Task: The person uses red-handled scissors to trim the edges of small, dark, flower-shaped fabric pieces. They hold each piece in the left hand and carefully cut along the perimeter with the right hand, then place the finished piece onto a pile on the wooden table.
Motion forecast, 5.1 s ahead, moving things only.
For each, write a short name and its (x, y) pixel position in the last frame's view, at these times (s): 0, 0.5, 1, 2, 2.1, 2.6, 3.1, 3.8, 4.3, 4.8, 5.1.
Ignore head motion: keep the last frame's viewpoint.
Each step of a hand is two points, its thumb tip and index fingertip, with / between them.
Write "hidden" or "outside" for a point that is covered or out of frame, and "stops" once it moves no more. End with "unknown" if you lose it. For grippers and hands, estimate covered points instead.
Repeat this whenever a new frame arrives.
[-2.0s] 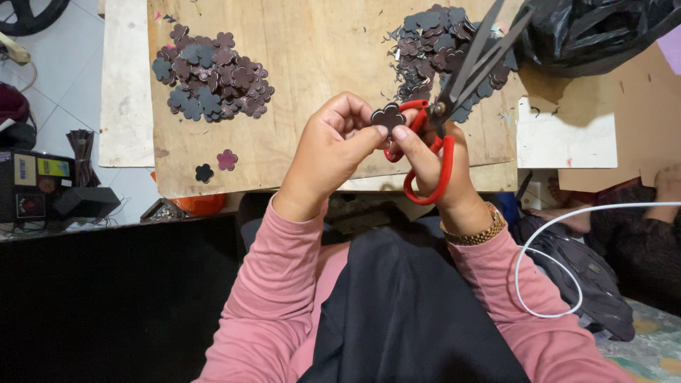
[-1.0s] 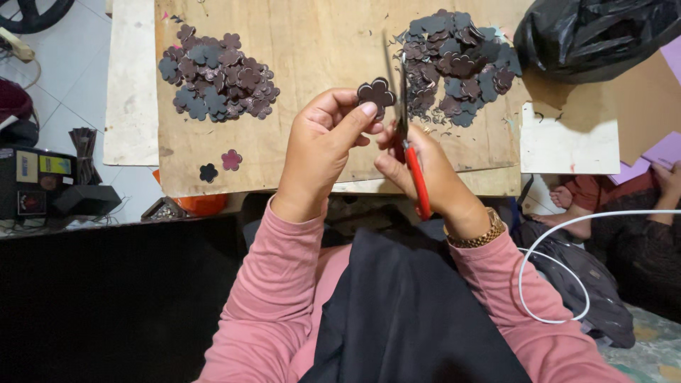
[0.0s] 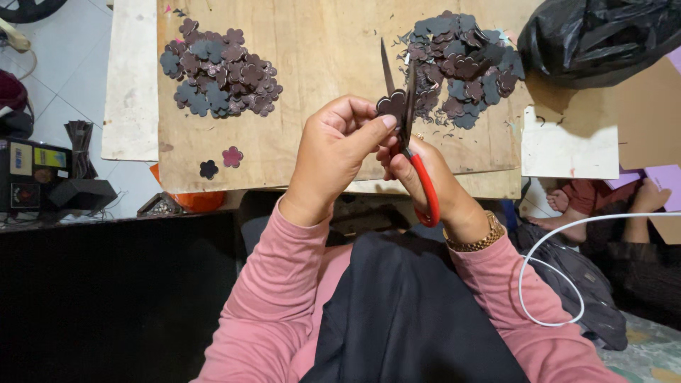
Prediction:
red-handled scissors: (405, 136) (426, 126) (459, 116) (398, 141) (398, 139) (396, 137) (399, 133) (399, 143) (394, 147) stops
dark brown flower-shaped fabric piece: (394, 106) (392, 104) (395, 113) (382, 103) (383, 102) (383, 104) (387, 98) (382, 98) (381, 111) stops
left hand: (386, 120)/(385, 117) (384, 116)/(384, 111) (390, 119)/(393, 114) (380, 114)/(376, 104) (381, 113)/(376, 105) (379, 114)/(375, 104) (382, 115)/(383, 113) (373, 109)/(379, 111) (371, 123)/(371, 128) stops
right hand: (396, 162)/(384, 151) (429, 141)/(390, 142) (418, 138)/(410, 135) (381, 175)/(378, 163) (381, 174)/(381, 168) (392, 166)/(387, 171) (396, 160)/(386, 169) (405, 168)/(386, 181) (398, 183)/(383, 183) (396, 179)/(392, 185) (405, 174)/(394, 186)

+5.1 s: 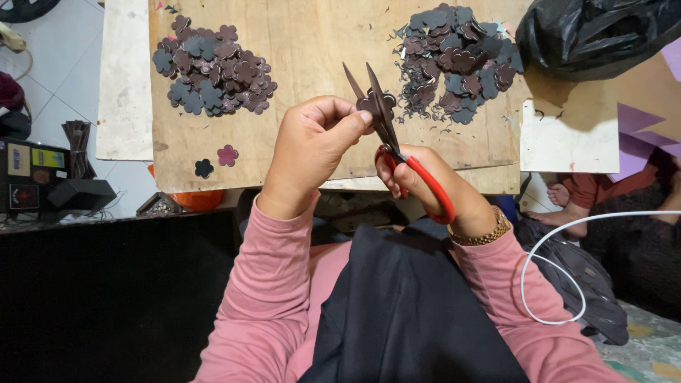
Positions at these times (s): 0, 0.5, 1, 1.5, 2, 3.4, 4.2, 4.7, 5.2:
red-handled scissors: (388, 141) (390, 141) (438, 116) (456, 114) (448, 110) (394, 134) (398, 132) (399, 132) (389, 143)
dark brown flower-shaped fabric piece: (377, 105) (379, 110) (382, 97) (402, 113) (386, 110) (380, 98) (384, 95) (387, 94) (376, 103)
left hand: (364, 116)/(365, 121) (371, 122)/(372, 124) (373, 113)/(378, 112) (393, 117)/(397, 117) (383, 115)/(381, 105) (376, 110)/(359, 90) (381, 112)/(384, 113) (383, 113)/(384, 111) (364, 116)/(366, 122)
right hand: (402, 170)/(391, 183) (395, 171)/(384, 179) (406, 137)/(398, 145) (411, 129)/(406, 127) (411, 134)/(412, 133) (392, 161)/(384, 168) (398, 156)/(389, 171) (397, 157)/(385, 168) (390, 175)/(388, 181)

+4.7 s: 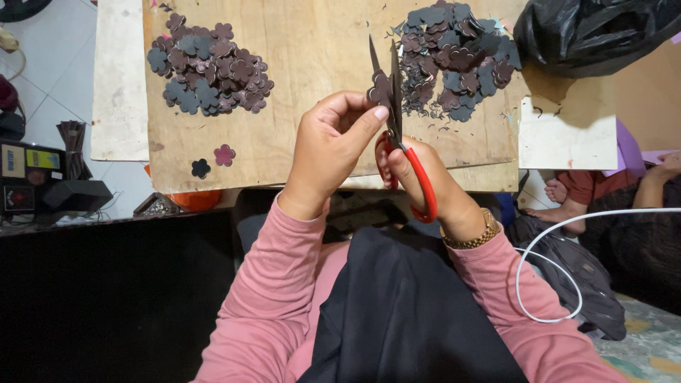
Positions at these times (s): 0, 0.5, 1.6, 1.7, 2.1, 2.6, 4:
red-handled scissors: (395, 130) (385, 141) (382, 150) (382, 150) (382, 147) stops
dark brown flower-shaped fabric piece: (382, 91) (372, 101) (368, 113) (368, 113) (368, 109) (372, 107) (376, 110)
left hand: (379, 111)/(379, 109) (360, 114)/(362, 120) (353, 124)/(353, 132) (354, 123)/(354, 132) (355, 120)/(355, 124) (360, 120)/(360, 124) (364, 122)/(365, 125)
right hand: (394, 155)/(382, 166) (386, 173)/(385, 180) (386, 182)/(389, 185) (386, 183)/(390, 186) (387, 177)/(392, 184) (384, 172)/(382, 181) (388, 179)/(387, 179)

